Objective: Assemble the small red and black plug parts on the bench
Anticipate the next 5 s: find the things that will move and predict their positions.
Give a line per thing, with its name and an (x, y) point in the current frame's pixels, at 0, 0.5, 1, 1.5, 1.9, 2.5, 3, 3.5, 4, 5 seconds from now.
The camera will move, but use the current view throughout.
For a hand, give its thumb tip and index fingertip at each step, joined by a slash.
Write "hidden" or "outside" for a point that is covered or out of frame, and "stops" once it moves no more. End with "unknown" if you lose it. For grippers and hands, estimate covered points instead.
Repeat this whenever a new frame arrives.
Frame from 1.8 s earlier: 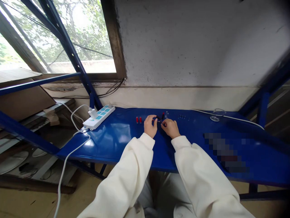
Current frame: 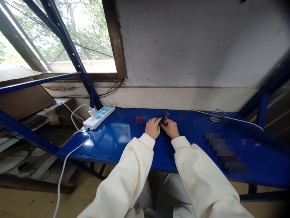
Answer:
black plug sleeve: hidden (159, 121) (155, 118) (145, 119) stops
left hand: (157, 125)/(161, 119) (158, 122)/(160, 120) (154, 115)/(155, 115) (144, 116)/(145, 116) (143, 117)/(144, 117) (144, 117)/(143, 117) (146, 116)/(145, 115) (161, 124)/(164, 115) (162, 119)/(163, 118) (158, 122)/(158, 119)
right hand: (162, 124)/(164, 126) (162, 124)/(162, 125) (161, 123)/(160, 123) (161, 123)/(160, 123) (161, 122)/(160, 123) (161, 122)/(160, 123) (165, 123)/(164, 123) (167, 123)/(166, 121) (165, 124)/(165, 120) (163, 123)/(164, 119)

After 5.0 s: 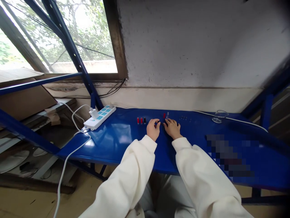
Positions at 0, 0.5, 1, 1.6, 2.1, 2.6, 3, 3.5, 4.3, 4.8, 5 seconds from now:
black plug sleeve: hidden hidden hidden hidden (162, 120) (162, 120) (152, 116) (150, 120) stops
clear plastic tube: hidden (168, 113) (167, 118) (166, 119) (166, 120) hidden hidden hidden hidden hidden hidden
left hand: (159, 123)/(159, 120) (157, 122)/(157, 120) (158, 122)/(157, 120) (160, 121)/(158, 120) (162, 122)/(160, 121) (162, 120)/(162, 119) (151, 114)/(152, 115) (149, 118)/(150, 119) (147, 118)/(150, 119) (151, 115)/(154, 113) (159, 117)/(162, 115)
right hand: (165, 123)/(165, 119) (172, 117)/(170, 115) (173, 115)/(172, 118) (169, 117)/(169, 119) (168, 117)/(167, 119) (168, 117)/(166, 120) (169, 117)/(167, 119) (167, 118)/(166, 120) (167, 118)/(166, 120) (170, 118)/(168, 120) (172, 119)/(171, 120)

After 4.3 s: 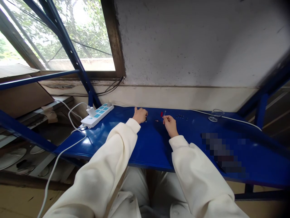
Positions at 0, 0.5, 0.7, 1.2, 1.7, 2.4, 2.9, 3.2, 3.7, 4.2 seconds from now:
red plug sleeve: (162, 114) (162, 114) (162, 114) (162, 114) (161, 111) (157, 119) (157, 118) (156, 119) (159, 119) (154, 119)
left hand: (145, 116)/(147, 118) (149, 113)/(151, 112) (155, 116)/(159, 114) (156, 124)/(160, 122) (156, 123)/(160, 118) (155, 121)/(155, 120) (154, 120)/(154, 120) (154, 120)/(154, 117) (157, 122)/(160, 116) (147, 118)/(147, 115)
right hand: (164, 117)/(163, 118) (167, 117)/(165, 119) (169, 118)/(168, 119) (162, 116)/(167, 115) (160, 115)/(161, 116) (159, 121)/(160, 122) (161, 122)/(159, 120) (160, 121)/(159, 120) (158, 123)/(158, 120) (152, 121)/(153, 121)

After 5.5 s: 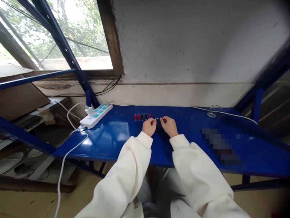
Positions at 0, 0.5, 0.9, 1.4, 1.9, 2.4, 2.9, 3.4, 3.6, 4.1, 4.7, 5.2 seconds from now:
red plug sleeve: (150, 116) (150, 116) (150, 116) (150, 116) (153, 116) (156, 116) (158, 116) (153, 116) (156, 118) (154, 119) stops
left hand: (156, 120)/(156, 124) (155, 119)/(155, 125) (156, 120)/(156, 125) (151, 121)/(151, 117) (153, 120)/(151, 114) (154, 116)/(154, 116) (157, 116)/(156, 116) (150, 113)/(151, 116) (153, 115)/(153, 117) stops
right hand: (161, 119)/(161, 122) (159, 119)/(160, 124) (160, 120)/(160, 124) (160, 119)/(160, 124) (160, 120)/(160, 124) (164, 115)/(162, 120) (163, 115)/(163, 121) (167, 114)/(166, 120) (166, 113)/(163, 118) (155, 120)/(156, 123) (154, 123)/(155, 124) (154, 123)/(156, 124)

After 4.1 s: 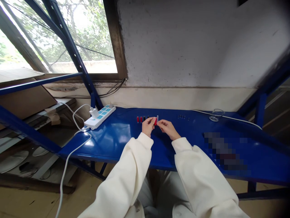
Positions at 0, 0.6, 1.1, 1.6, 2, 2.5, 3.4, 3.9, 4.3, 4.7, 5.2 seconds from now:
red plug sleeve: (156, 122) (157, 122) (157, 123) (168, 116) (166, 114) stops
clear plastic tube: (158, 118) (159, 120) hidden hidden hidden hidden (167, 112) stops
left hand: (156, 118)/(156, 118) (156, 119)/(157, 120) (155, 119)/(156, 119) (160, 123)/(161, 124) (162, 125)/(163, 126) (162, 126)/(163, 126) (161, 126)/(163, 126) (156, 126)/(157, 122) (153, 124)/(148, 114) (152, 122)/(149, 115) (155, 120)/(155, 118)
right hand: (157, 123)/(158, 126) (156, 125)/(157, 126) (156, 126)/(158, 127) (166, 118)/(167, 119) (165, 117)/(166, 117) (164, 117)/(166, 117) (166, 117)/(167, 118) (166, 117)/(167, 118) (166, 118)/(167, 118) (170, 117)/(170, 118) (163, 117)/(162, 121)

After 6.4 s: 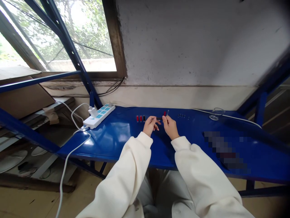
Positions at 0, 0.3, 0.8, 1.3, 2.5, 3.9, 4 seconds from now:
right hand: (164, 118)/(164, 123) (163, 118)/(163, 124) (162, 118)/(162, 124) (161, 119)/(161, 123) (163, 117)/(162, 119) (161, 119)/(159, 119) (161, 119)/(159, 118)

